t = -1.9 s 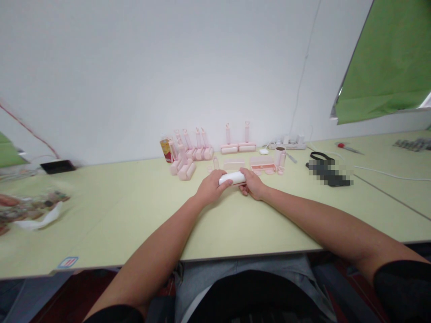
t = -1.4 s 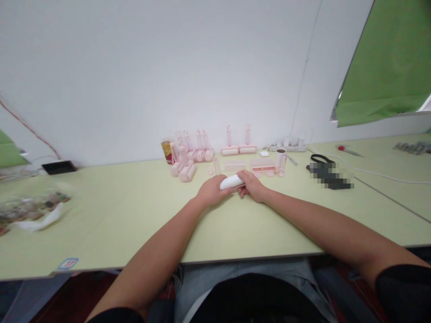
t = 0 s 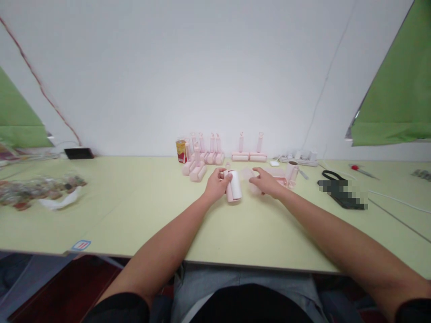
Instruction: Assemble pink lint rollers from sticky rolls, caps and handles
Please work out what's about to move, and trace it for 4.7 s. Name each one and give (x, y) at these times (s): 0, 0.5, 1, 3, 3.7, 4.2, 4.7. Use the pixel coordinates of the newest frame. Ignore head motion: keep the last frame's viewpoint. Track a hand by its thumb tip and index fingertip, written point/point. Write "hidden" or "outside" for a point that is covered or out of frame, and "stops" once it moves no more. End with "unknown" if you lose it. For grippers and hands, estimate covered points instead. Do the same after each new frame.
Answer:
translucent pink roller cover: (251, 177) (248, 186) (244, 186) (238, 189) stops
right hand: (251, 180)/(252, 170) (248, 186)/(248, 174) (246, 187)/(246, 176) unknown

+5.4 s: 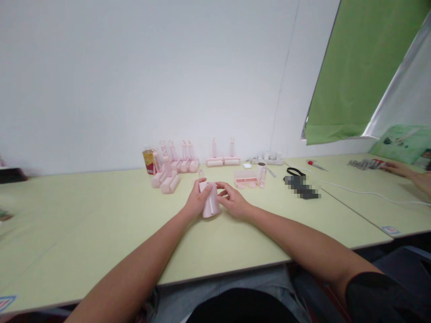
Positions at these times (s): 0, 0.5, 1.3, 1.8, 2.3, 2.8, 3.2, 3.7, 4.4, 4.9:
white sticky roll in pink holder: (209, 202) (210, 201) (211, 201) (211, 201) (212, 201) (212, 201) (212, 201) (212, 201) (212, 201) (223, 193)
translucent pink roller cover: (214, 199) (214, 199) (216, 199) (216, 199) (216, 199) (217, 199) (216, 199) (216, 199) (216, 198) (227, 190)
left hand: (211, 185)/(207, 180) (211, 185)/(207, 180) (209, 184)/(208, 181) (209, 184)/(208, 181) (209, 184)/(208, 181) (209, 184)/(208, 181) (210, 185)/(208, 181) (210, 185)/(208, 182) (209, 183)/(209, 182) (202, 179)/(200, 177)

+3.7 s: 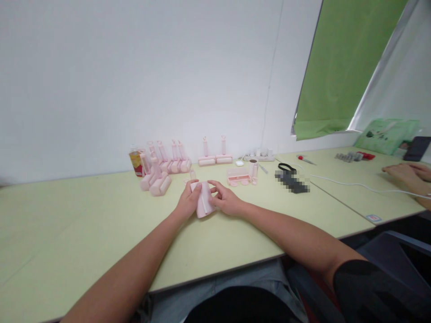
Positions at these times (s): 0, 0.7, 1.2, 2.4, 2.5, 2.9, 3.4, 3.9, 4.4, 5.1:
white sticky roll in pink holder: (203, 202) (204, 201) (214, 193) (223, 182) (223, 182) (221, 183) (219, 188) (216, 188) (233, 177) (251, 174)
translucent pink roller cover: (208, 199) (208, 198) (219, 190) (228, 180) (228, 180) (227, 178) (224, 182) (219, 183) (237, 172) (256, 171)
pink roller handle: (193, 175) (193, 175) (191, 177) (203, 187) (202, 188) (206, 190) (206, 193) (204, 193) (215, 193) (224, 182)
left hand: (200, 185)/(200, 182) (199, 183)/(200, 182) (193, 179)/(191, 178) (212, 188)/(214, 187) (214, 190)/(215, 187) (212, 192)/(214, 186) (212, 195)/(212, 192) (210, 191)/(206, 193) (211, 181)/(208, 187) (214, 181)/(212, 186)
right hand: (211, 200)/(208, 183) (209, 199)/(209, 181) (214, 194)/(212, 186) (226, 178)/(224, 175) (226, 179)/(223, 176) (223, 183)/(224, 171) (219, 188)/(221, 174) (224, 180)/(221, 177) (217, 183)/(218, 187) (228, 173)/(229, 179)

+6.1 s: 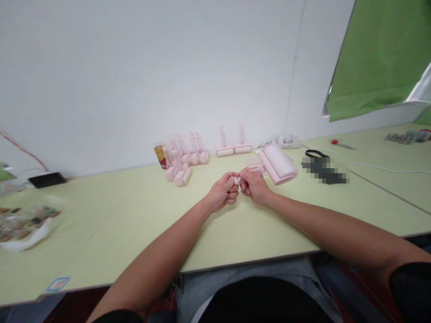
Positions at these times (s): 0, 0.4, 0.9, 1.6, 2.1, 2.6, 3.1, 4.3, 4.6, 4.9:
white sticky roll in pink holder: (275, 164) (274, 165) (276, 167) (248, 165) (226, 154) stops
translucent pink roller cover: (281, 161) (280, 162) (282, 163) (253, 164) (227, 156) stops
pink roller handle: (246, 177) (246, 177) (246, 176) (223, 162) (222, 137) stops
left hand: (237, 177)/(238, 179) (237, 178)/(240, 181) (237, 178)/(239, 176) (210, 153)/(211, 160) (219, 123)/(219, 127) (223, 127)/(222, 129) (224, 130)/(220, 125) (240, 177)/(242, 179) (234, 179)/(235, 183) (238, 181)/(239, 185)
right hand: (241, 173)/(241, 179) (240, 175)/(240, 180) (240, 173)/(238, 179) (223, 193)/(221, 189) (229, 201)/(225, 198) (230, 198)/(227, 196) (231, 198)/(227, 197) (282, 149)/(285, 150) (270, 162)/(277, 160) (272, 165)/(276, 167)

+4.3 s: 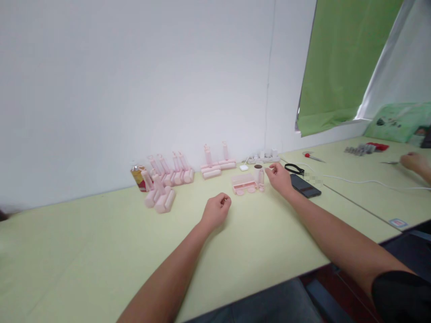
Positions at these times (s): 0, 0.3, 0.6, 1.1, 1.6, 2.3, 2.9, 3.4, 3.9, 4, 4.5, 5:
pink roller handle: (261, 179) (261, 179) (260, 180) (246, 177) (216, 197) (221, 199) (216, 203) (216, 203) stops
small pink handle cap: (261, 188) (261, 188) (261, 190) (252, 196) (250, 198) (236, 207) (234, 202) (232, 204) (232, 206) (233, 206) (235, 207) (233, 209)
pink roller holder frame: (244, 186) (244, 186) (244, 186) (246, 195) (250, 196) stops
left hand: (229, 201)/(231, 203) (224, 203)/(224, 206) (227, 205)/(228, 209) (229, 202)/(228, 195) (220, 195)/(218, 203) (220, 194)/(222, 198) (228, 201)/(227, 202) (228, 202)/(230, 202) (223, 200)/(223, 215) (224, 200)/(223, 214) (226, 200)/(225, 215) (226, 201)/(227, 217)
right hand: (268, 169)/(270, 169) (257, 181)/(263, 178) (259, 184)/(263, 185) (248, 188)/(248, 186) (243, 190)/(241, 194) (235, 203)/(234, 201) (234, 203)/(234, 198) (234, 202)/(234, 202) (235, 206)/(234, 205) (235, 205)/(235, 205) (237, 206)/(237, 206) (233, 206)/(232, 208)

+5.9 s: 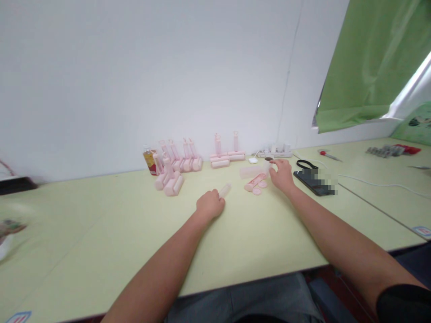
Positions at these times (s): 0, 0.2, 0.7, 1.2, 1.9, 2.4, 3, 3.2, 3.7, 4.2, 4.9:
white sticky roll: (268, 166) (268, 166) (270, 168) (265, 163) (230, 190) (233, 201) (238, 201) (238, 200) (238, 200) (235, 199) (234, 199)
round pink end cap: (257, 190) (257, 190) (257, 190) (257, 190) (257, 190) (257, 190) (257, 190) (258, 189) (245, 181) (234, 189) (234, 189)
left hand: (222, 199)/(218, 199) (222, 199)/(217, 198) (222, 198)/(217, 195) (228, 191)/(221, 183) (227, 185)/(222, 183) (240, 196)/(233, 192) (244, 203)/(241, 192) (244, 203)/(240, 190) (247, 206)/(240, 187) stops
right hand: (271, 169)/(269, 163) (270, 172)/(269, 159) (272, 169)/(273, 164) (275, 159)/(275, 161) (261, 184)/(263, 183) (260, 186)/(262, 187) (261, 185)/(260, 184) (259, 186)/(259, 184) (247, 183)/(243, 180) (242, 194)/(233, 189) (242, 194)/(234, 189)

